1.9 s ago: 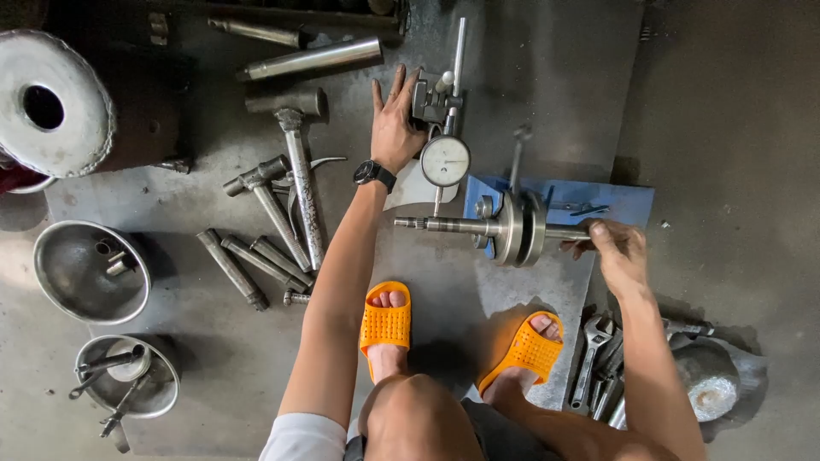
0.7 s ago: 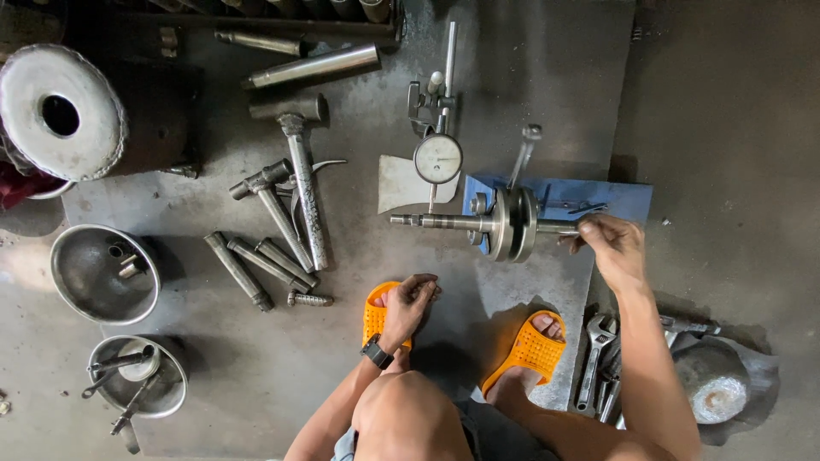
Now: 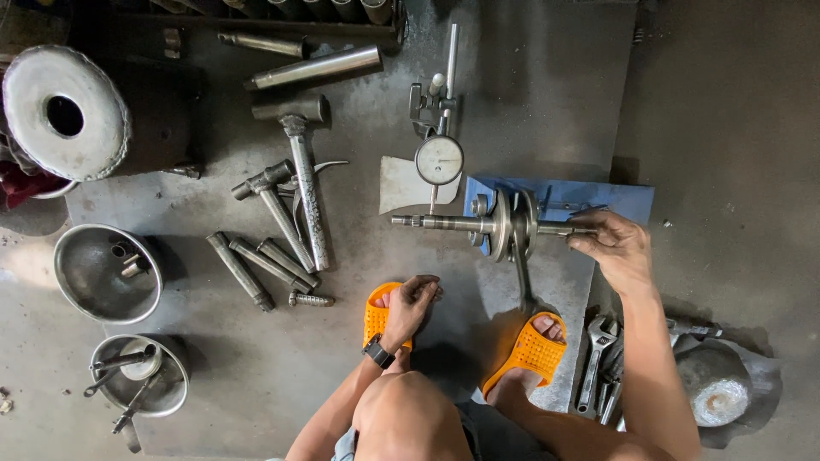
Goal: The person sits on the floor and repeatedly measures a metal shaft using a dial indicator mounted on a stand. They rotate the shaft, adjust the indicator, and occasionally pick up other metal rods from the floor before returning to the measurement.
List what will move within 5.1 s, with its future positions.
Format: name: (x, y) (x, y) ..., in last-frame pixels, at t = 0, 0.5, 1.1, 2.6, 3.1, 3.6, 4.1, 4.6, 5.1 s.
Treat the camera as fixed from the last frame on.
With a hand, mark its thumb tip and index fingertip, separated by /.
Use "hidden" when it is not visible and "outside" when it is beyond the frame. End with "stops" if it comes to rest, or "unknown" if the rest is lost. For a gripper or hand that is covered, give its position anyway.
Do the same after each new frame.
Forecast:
steel crankshaft with connecting rod: (514, 225) (513, 226) (513, 225) (514, 226) (513, 226) (511, 227) (510, 226) (551, 285) (662, 348)
left hand: (436, 284)/(441, 280) (435, 283)/(440, 279) (435, 283)/(440, 281) (442, 258)/(448, 252) (457, 246)/(462, 239) (457, 246)/(461, 240) (468, 229)/(463, 225) (494, 245)/(525, 235) (701, 307)/(704, 316)
right hand: (570, 239)/(578, 220) (571, 235)/(573, 222) (568, 239)/(575, 209) (572, 228)/(570, 231) (569, 234)/(572, 223) (565, 236)/(572, 226) (566, 231)/(568, 226) (581, 324)/(589, 318) (627, 393)/(672, 296)

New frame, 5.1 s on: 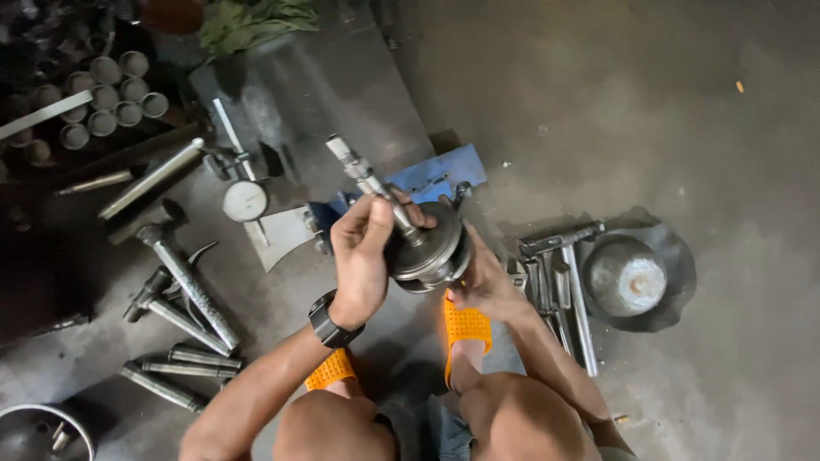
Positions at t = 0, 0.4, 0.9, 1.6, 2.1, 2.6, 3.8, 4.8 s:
steel crankshaft with connecting rod: (427, 246) (604, 235) outside (462, 255) (333, 229) (338, 221) (356, 221) (350, 222)
left hand: (381, 198)/(410, 205) (498, 261)/(508, 232) (437, 254)/(441, 241) (390, 259)/(390, 246) (289, 258)/(297, 259) (298, 244)/(305, 248) (346, 289)/(352, 280) (312, 274)/(318, 270)
right hand: (441, 297)/(453, 208) (585, 251)/(624, 241) (781, 297)/outside (494, 308)/(487, 208) (364, 217)/(365, 209) (367, 209)/(366, 203) (392, 198)/(396, 211) (384, 201)/(382, 192)

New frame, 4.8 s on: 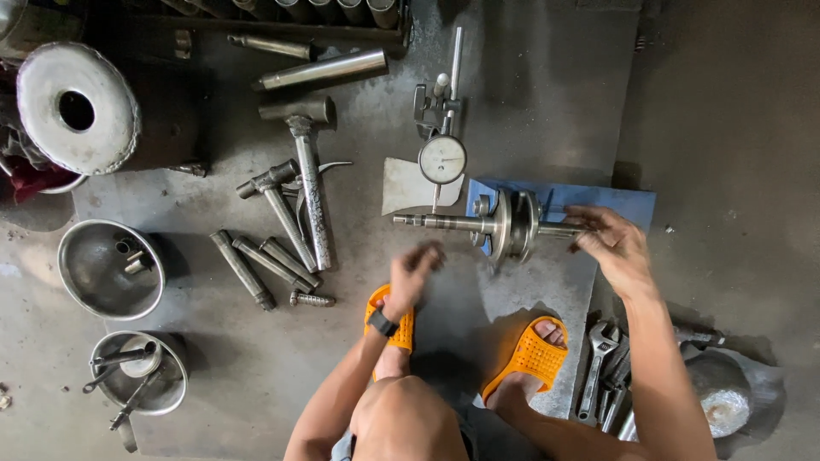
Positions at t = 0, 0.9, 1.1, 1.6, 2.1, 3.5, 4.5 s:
steel crankshaft with connecting rod: (514, 227) (515, 226) (515, 228) (517, 227) (515, 227) (516, 226) (367, 398)
left hand: (437, 250)/(441, 247) (426, 130)/(419, 78) (424, 133)/(419, 78) (422, 135)/(418, 79) (423, 129)/(419, 77) (430, 217)/(422, 214) outside
right hand: (568, 228)/(566, 215) (583, 222)/(566, 248) (576, 226)/(564, 249) (575, 231)/(568, 223) (573, 237)/(570, 229) (589, 227)/(576, 214) (422, 356)/(423, 336)

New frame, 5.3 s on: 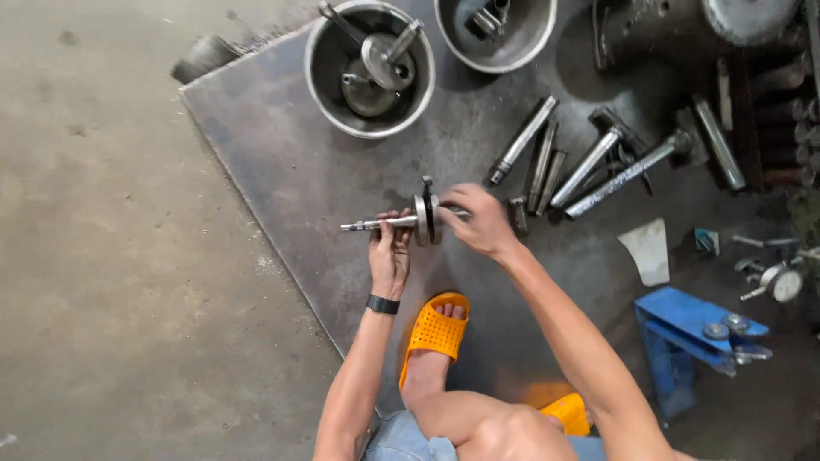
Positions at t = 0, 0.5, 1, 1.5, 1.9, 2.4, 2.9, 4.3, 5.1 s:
steel crankshaft with connecting rod: (427, 219) (426, 210) (427, 213) (427, 213) (427, 213) (427, 213) (427, 213) outside (787, 374)
short ribbed metal punch: (519, 215) (519, 215) (458, 292) (380, 258) (428, 195) (439, 210) (509, 215) (526, 173) (526, 173)
short steel rod: (551, 182) (551, 182) (551, 182) (578, 164) (565, 192) (467, 236) (575, 183) (561, 169) (561, 169)
left hand: (382, 220)/(387, 216) (385, 216)/(386, 209) (475, 276)/(472, 265) (392, 263)/(398, 249) (443, 215)/(441, 198) (442, 223)/(448, 208) (531, 232)/(519, 228) outside (753, 341)/(743, 339)
right hand: (439, 206)/(439, 205) (570, 201)/(567, 207) (547, 223)/(535, 241) (568, 165)/(577, 166) (581, 205)/(554, 228) (462, 251)/(477, 256) (570, 192)/(565, 211) outside (795, 399)/(801, 395)

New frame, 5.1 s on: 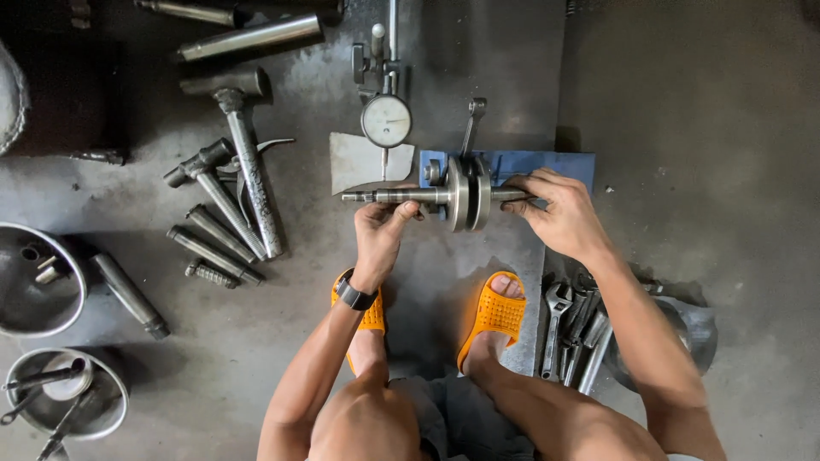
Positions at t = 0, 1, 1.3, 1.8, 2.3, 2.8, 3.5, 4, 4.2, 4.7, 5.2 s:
left hand: (417, 202)/(418, 203) (411, 253)/(414, 248) (415, 249)/(418, 245) (408, 248)/(412, 248) (367, 133)/(329, 64) (361, 105)/(357, 42) (371, 100)/(356, 43) (372, 100)/(357, 42) (372, 99)/(356, 41) (373, 97)/(356, 41) (364, 168)/(352, 147)
right hand: (501, 200)/(502, 189) (511, 187)/(511, 197) (505, 207)/(514, 171) (521, 184)/(517, 202) (525, 181)/(519, 186) (529, 187)/(519, 168) (532, 184)/(519, 191) (531, 185)/(514, 177) (530, 184)/(517, 188) (518, 199)/(515, 177) (534, 176)/(511, 170)

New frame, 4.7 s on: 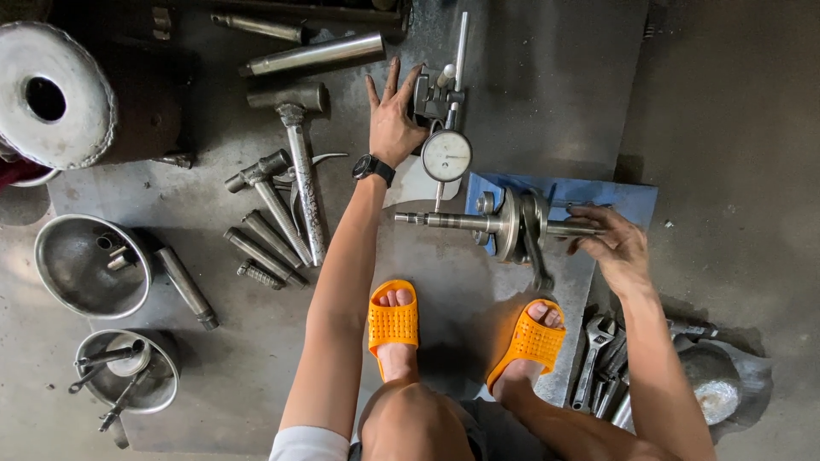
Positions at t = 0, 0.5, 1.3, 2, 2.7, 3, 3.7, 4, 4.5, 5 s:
steel crankshaft with connecting rod: (520, 225) (521, 223) (565, 313) (771, 401) outside outside (807, 398) (602, 282) (542, 234) (533, 226)
left hand: (430, 119)/(420, 64) (417, 194)/(408, 174) (500, 276)/(533, 272) (769, 319)/(754, 326) (619, 312)/(619, 281) (626, 282)/(613, 268) (787, 395)/(773, 384) (527, 294)/(525, 272) (485, 236)/(484, 243) (481, 236)/(475, 231)
right hand: (574, 239)/(574, 216) (595, 221)/(570, 208) (666, 349)/(685, 254) outside/(741, 282) outside outside (710, 436)/outside (655, 295)/(670, 280) (594, 249)/(597, 234) (579, 239)/(590, 216)

